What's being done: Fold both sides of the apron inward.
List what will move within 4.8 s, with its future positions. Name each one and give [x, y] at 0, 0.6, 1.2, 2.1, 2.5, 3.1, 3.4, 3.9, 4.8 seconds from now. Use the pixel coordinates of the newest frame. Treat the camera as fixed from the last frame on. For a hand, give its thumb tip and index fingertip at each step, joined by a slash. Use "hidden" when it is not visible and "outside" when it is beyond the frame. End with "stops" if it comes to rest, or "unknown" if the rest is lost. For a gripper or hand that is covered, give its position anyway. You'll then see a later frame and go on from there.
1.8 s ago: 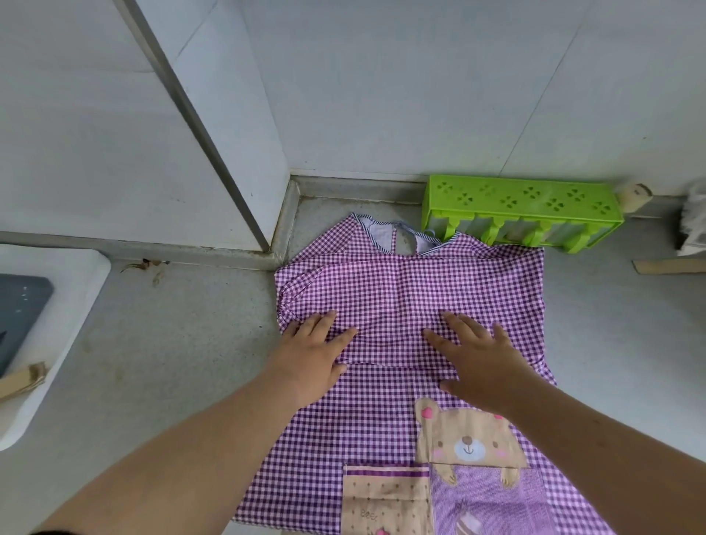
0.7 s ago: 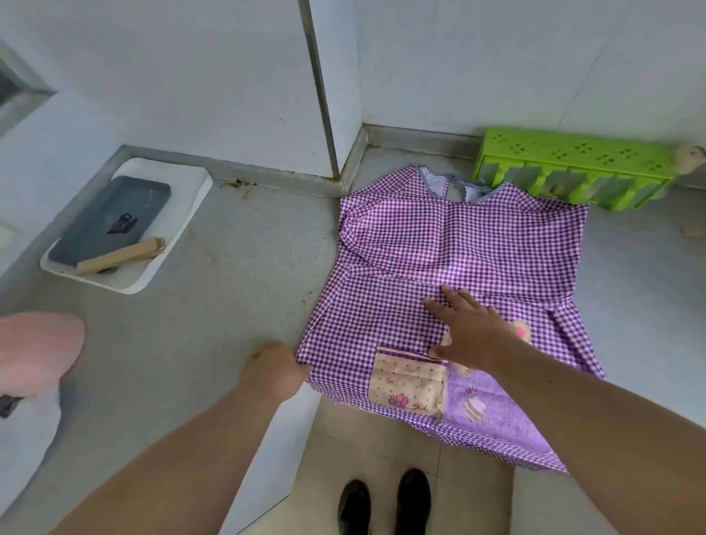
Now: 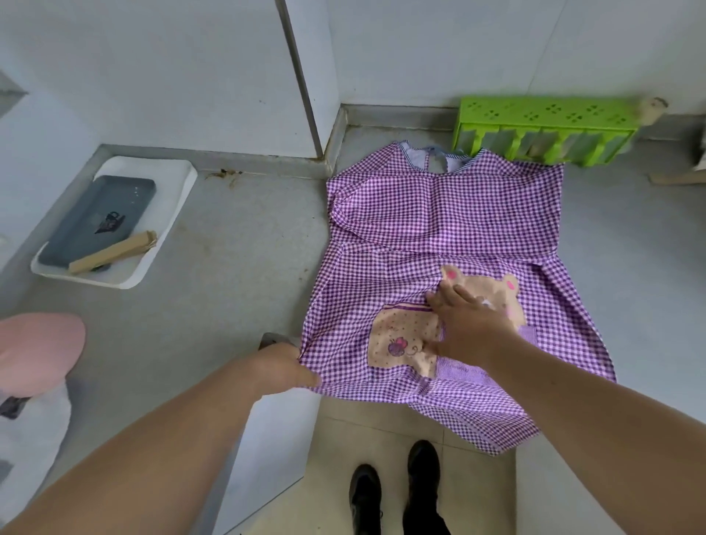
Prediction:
purple gingham apron: [447, 281] [444, 299] [444, 302] [443, 322] [441, 314] [447, 317] [444, 325] [452, 331] [447, 317]
left hand: [326, 373]/[315, 364] [345, 387]/[338, 367] [320, 374]/[338, 348] [342, 363]/[355, 361] [349, 313]/[350, 324] [347, 319]/[354, 326] [331, 333]/[333, 348] [333, 328]/[369, 332] [359, 331]/[362, 316]
right hand: [421, 342]/[428, 287] [586, 406]/[582, 419] [576, 413]/[582, 424] [590, 369]/[569, 383] [541, 456]/[540, 458] [516, 457]/[534, 445] [533, 421]/[526, 430] [610, 372]/[634, 332] [595, 366]/[584, 353]

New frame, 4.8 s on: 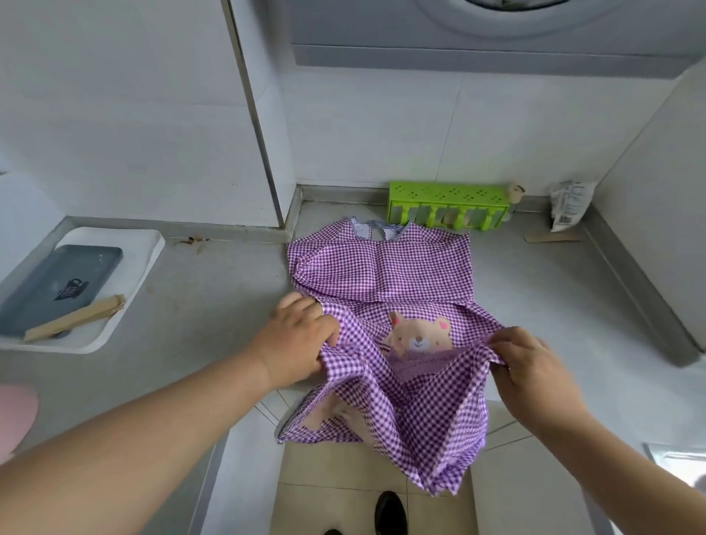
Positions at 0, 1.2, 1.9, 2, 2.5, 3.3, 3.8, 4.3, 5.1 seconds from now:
purple gingham apron: [392, 342] [391, 339] [390, 347] [390, 346] [392, 344] [398, 342] [394, 327] [388, 278] [386, 302]
left hand: [327, 358]/[328, 346] [303, 367]/[334, 362] [342, 378]/[345, 377] [347, 374]/[358, 371] [330, 397]/[330, 393] [310, 309]/[309, 324] [305, 287]/[313, 300] [293, 199]/[301, 211] [311, 273]/[278, 247]
right hand: [492, 365]/[485, 356] [481, 375]/[463, 374] [503, 387]/[493, 393] [493, 390]/[497, 392] [465, 397]/[478, 407] [509, 325]/[496, 337] [502, 287]/[499, 296] [487, 201]/[486, 211] [422, 288]/[420, 271]

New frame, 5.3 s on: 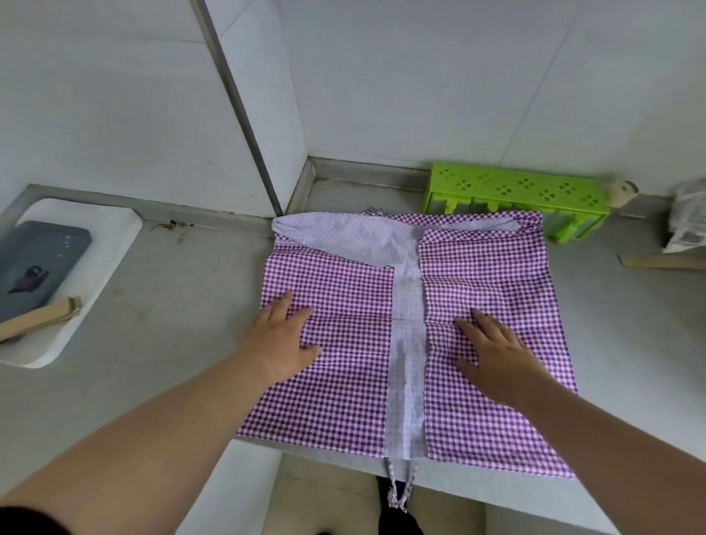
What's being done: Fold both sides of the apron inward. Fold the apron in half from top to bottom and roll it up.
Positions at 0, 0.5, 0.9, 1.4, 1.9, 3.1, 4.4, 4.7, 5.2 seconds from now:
purple gingham apron: [408, 336] [424, 355] [426, 357] [427, 351] [427, 351] [430, 406] [421, 346] [423, 342] [428, 330]
left hand: [321, 340]/[307, 295] [332, 362]/[323, 322] [352, 353]/[349, 311] [359, 367]/[344, 310] [358, 365]/[348, 309] [327, 412]/[312, 409] [398, 346]/[399, 292] [399, 345]/[411, 293] [419, 319]/[403, 265]
right hand: [455, 355]/[460, 313] [466, 406]/[481, 349] [391, 352]/[375, 328] [395, 283]/[381, 247] [392, 318]/[385, 284] [540, 466]/[531, 459] [436, 270]/[425, 272] [450, 239]/[453, 227] [436, 320]/[432, 284]

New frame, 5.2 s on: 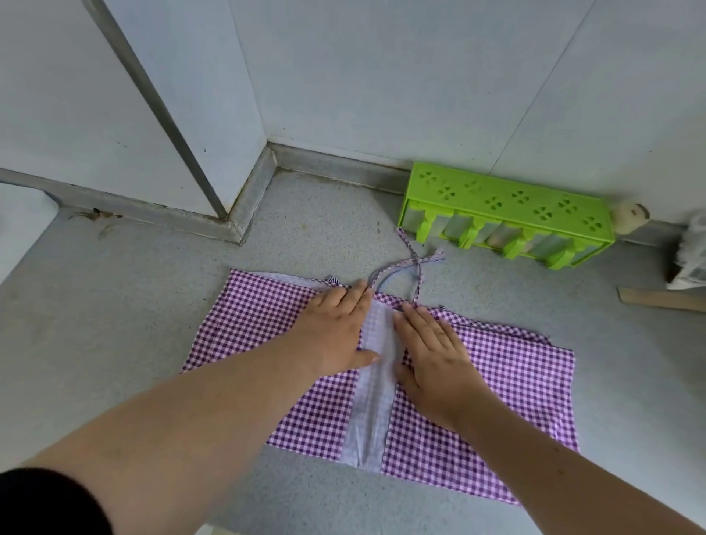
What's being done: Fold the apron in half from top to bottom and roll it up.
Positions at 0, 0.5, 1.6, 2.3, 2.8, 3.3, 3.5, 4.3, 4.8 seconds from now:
purple gingham apron: [377, 381] [377, 381] [371, 369] [357, 386] [394, 387] [403, 395] stops
left hand: [380, 352]/[369, 283] [405, 405]/[411, 337] [222, 347]/[178, 355] [327, 349]/[334, 306] [350, 400]/[359, 368] [375, 410]/[392, 331] [380, 408]/[377, 317] [368, 409]/[368, 317] [296, 437]/[340, 377]
right hand: [399, 357]/[400, 311] [421, 357]/[424, 313] [394, 388]/[414, 340] [423, 397]/[416, 377] [443, 399]/[463, 381] [422, 405]/[410, 357] [397, 371]/[413, 329] [420, 420]/[457, 365] [406, 431]/[427, 381]

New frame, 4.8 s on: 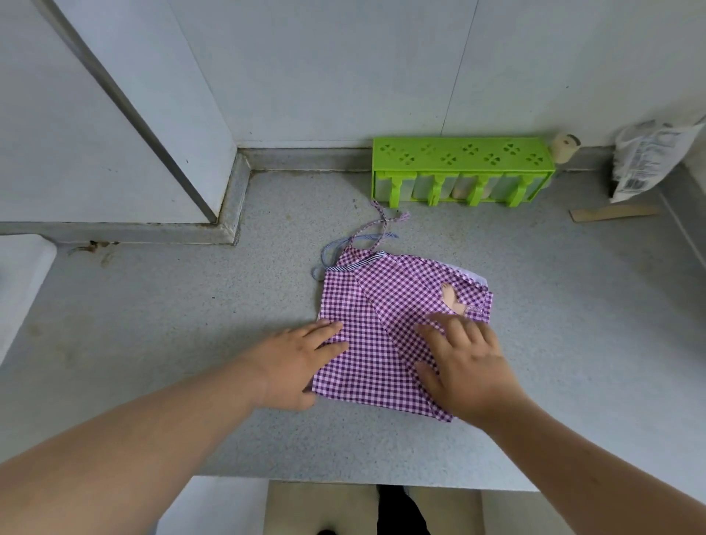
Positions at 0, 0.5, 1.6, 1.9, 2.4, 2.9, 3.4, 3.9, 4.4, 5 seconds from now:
left hand: [322, 394]/[348, 336] [333, 357]/[333, 362] [316, 319]/[324, 291] [270, 308]/[263, 298] [376, 324]/[385, 290] [357, 314]/[355, 314] [376, 345]/[380, 314] [351, 340]/[359, 328] stops
right hand: [414, 362]/[423, 321] [447, 366]/[436, 358] [409, 320]/[405, 308] [405, 320]/[403, 312] [402, 304]/[397, 303] [400, 308]/[401, 309] [399, 304]/[403, 309] [383, 303]/[367, 291] [364, 296]/[365, 291] [390, 288]/[379, 289]

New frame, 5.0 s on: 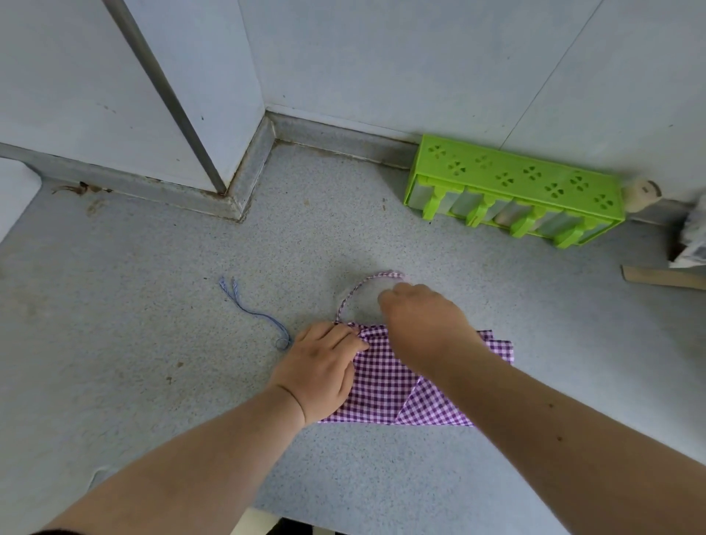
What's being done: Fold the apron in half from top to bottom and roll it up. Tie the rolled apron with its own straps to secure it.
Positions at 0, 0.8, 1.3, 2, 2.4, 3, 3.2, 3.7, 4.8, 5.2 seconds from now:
purple gingham apron: [410, 375] [410, 369] [395, 432] [388, 420] [390, 417] [416, 433] [412, 435] [411, 436] [423, 444] [425, 445]
left hand: [347, 359]/[359, 347] [298, 306]/[302, 322] [333, 296]/[370, 316] [345, 337]/[365, 335] [409, 381]/[391, 377] [453, 376]/[434, 390] [456, 372]/[443, 377] [460, 387]/[439, 373] [479, 395]/[482, 389] [483, 395]/[479, 403]
right hand: [408, 316]/[394, 314] [372, 363]/[374, 358] [417, 354]/[391, 339] [445, 362]/[427, 357] [433, 360]/[420, 368] [452, 376]/[449, 379] [470, 389]/[464, 397] [484, 413]/[472, 405] [497, 389]/[493, 406] [481, 416]/[494, 396]

